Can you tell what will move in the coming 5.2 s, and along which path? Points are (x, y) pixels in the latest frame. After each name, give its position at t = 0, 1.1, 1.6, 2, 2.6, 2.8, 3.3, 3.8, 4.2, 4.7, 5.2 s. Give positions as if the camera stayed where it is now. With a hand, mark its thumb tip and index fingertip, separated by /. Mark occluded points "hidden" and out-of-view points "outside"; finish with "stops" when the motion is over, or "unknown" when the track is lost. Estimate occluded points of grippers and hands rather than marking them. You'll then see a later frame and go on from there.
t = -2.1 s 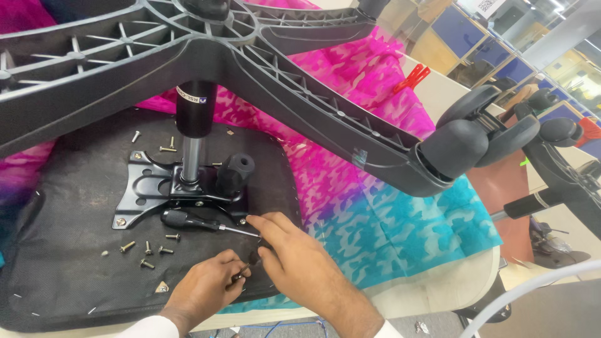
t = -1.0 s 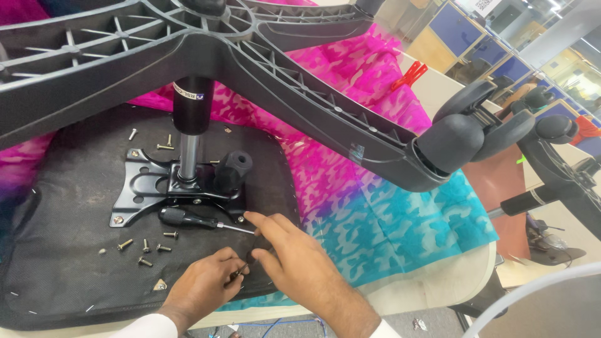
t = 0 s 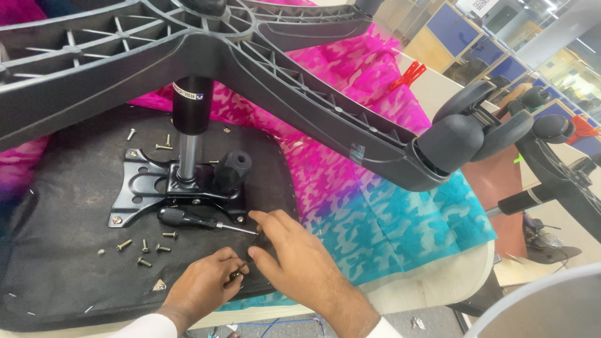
right hand: (255, 252)/(253, 215) (257, 251)/(250, 212) (253, 254)/(244, 215) (251, 257)/(249, 218) (249, 261)/(250, 220) (246, 257)/(242, 223) (250, 255)/(249, 217) (253, 258)/(253, 224) (250, 251)/(244, 220) (251, 252)/(254, 217) (253, 244)/(247, 218)

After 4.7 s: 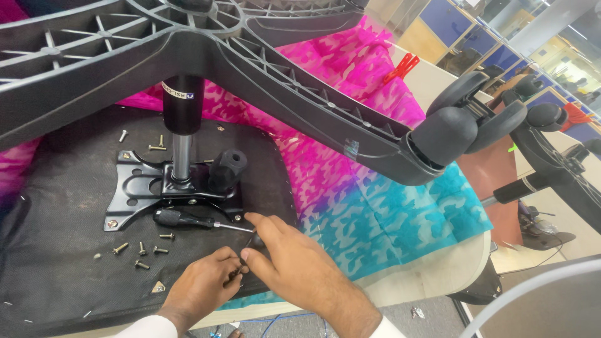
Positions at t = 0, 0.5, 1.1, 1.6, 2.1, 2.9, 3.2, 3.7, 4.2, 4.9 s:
right hand: (249, 252)/(251, 216) (251, 244)/(244, 218) (256, 249)/(258, 203) (254, 254)/(250, 226) (257, 255)/(252, 223) (257, 253)/(248, 219) (258, 250)/(244, 226) (255, 254)/(254, 228) (252, 252)/(247, 219) (255, 253)/(252, 225)

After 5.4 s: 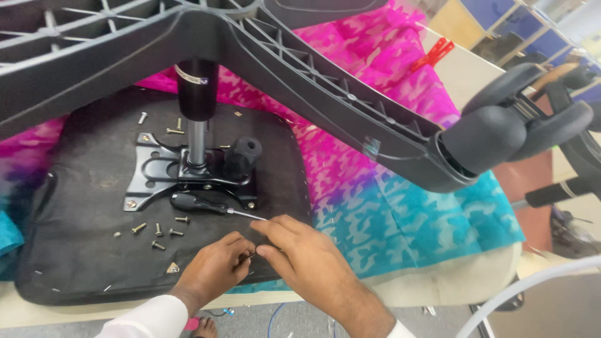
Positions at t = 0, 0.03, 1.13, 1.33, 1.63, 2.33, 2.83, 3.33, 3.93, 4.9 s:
black-handled screwdriver: (263, 241) (266, 241) (254, 232) (254, 236) (254, 240) (264, 238) (264, 231) stops
right hand: (266, 251)/(257, 222) (266, 251)/(259, 222) (247, 243)/(236, 210) (251, 246)/(239, 214) (257, 248)/(238, 217) (269, 234)/(254, 208) (258, 241)/(254, 216) (254, 246)/(249, 209) (257, 242)/(250, 208) (256, 241)/(251, 203)

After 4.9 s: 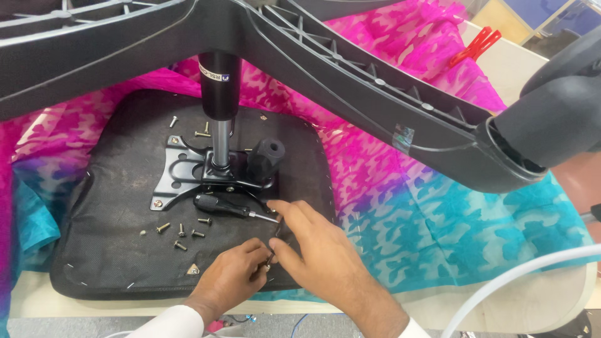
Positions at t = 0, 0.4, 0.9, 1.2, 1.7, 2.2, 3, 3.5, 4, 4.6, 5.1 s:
black-handled screwdriver: (281, 230) (280, 237) (286, 229) (286, 229) (282, 228) (280, 227) (271, 227) (276, 221) (273, 219) (267, 218) (282, 217)
right hand: (274, 244)/(271, 203) (273, 245)/(264, 210) (281, 236)/(281, 199) (278, 239)/(282, 198) (271, 240)/(276, 197) (266, 239)/(275, 198) (252, 233)/(263, 196) (265, 225)/(269, 192) (264, 226)/(267, 194) (257, 228)/(262, 194) (278, 226)/(279, 189)

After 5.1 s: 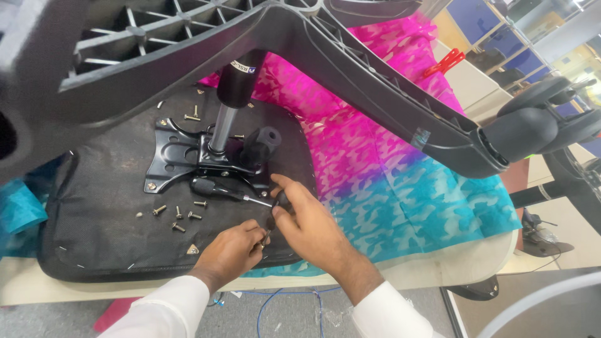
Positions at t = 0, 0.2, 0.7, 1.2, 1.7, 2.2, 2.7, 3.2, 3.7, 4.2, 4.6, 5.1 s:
black-handled screwdriver: (280, 202) (277, 213) (287, 218) (295, 213) (290, 213) stops
right hand: (278, 210)/(277, 177) (275, 216)/(274, 190) (283, 221)/(285, 198) (282, 219)/(288, 187) (277, 215)/(286, 192) (275, 219)/(280, 188) (282, 221)/(275, 191) (278, 214)/(285, 192) (286, 222)/(283, 193) (283, 212)/(292, 194) (284, 214)/(296, 202) (278, 225)/(293, 203)

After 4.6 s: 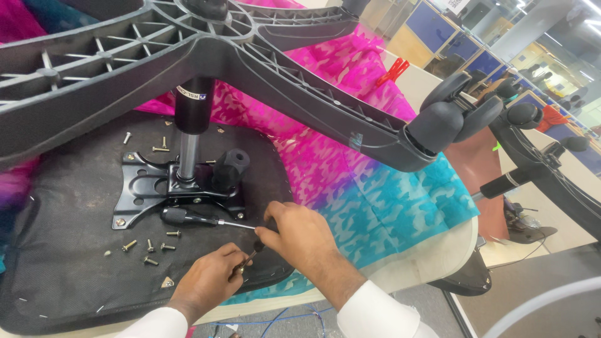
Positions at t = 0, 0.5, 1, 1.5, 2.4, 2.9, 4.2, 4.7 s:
black-handled screwdriver: (266, 234) (264, 234) (261, 241) (262, 241) (263, 243) (265, 247) (272, 240) (283, 238)
left hand: (238, 272)/(246, 263) (240, 271)/(249, 261) (241, 272)/(249, 262) (241, 271)/(249, 263) (240, 272)/(250, 262) (241, 270)/(251, 261) (239, 269)/(249, 258) (227, 263)/(234, 240)
right hand: (259, 233)/(271, 220) (254, 245)/(268, 221) (255, 242)/(279, 224) (266, 249)/(264, 233) (261, 240)/(276, 233) (277, 259)/(258, 244) (266, 249)/(277, 238) (287, 250)/(295, 231)

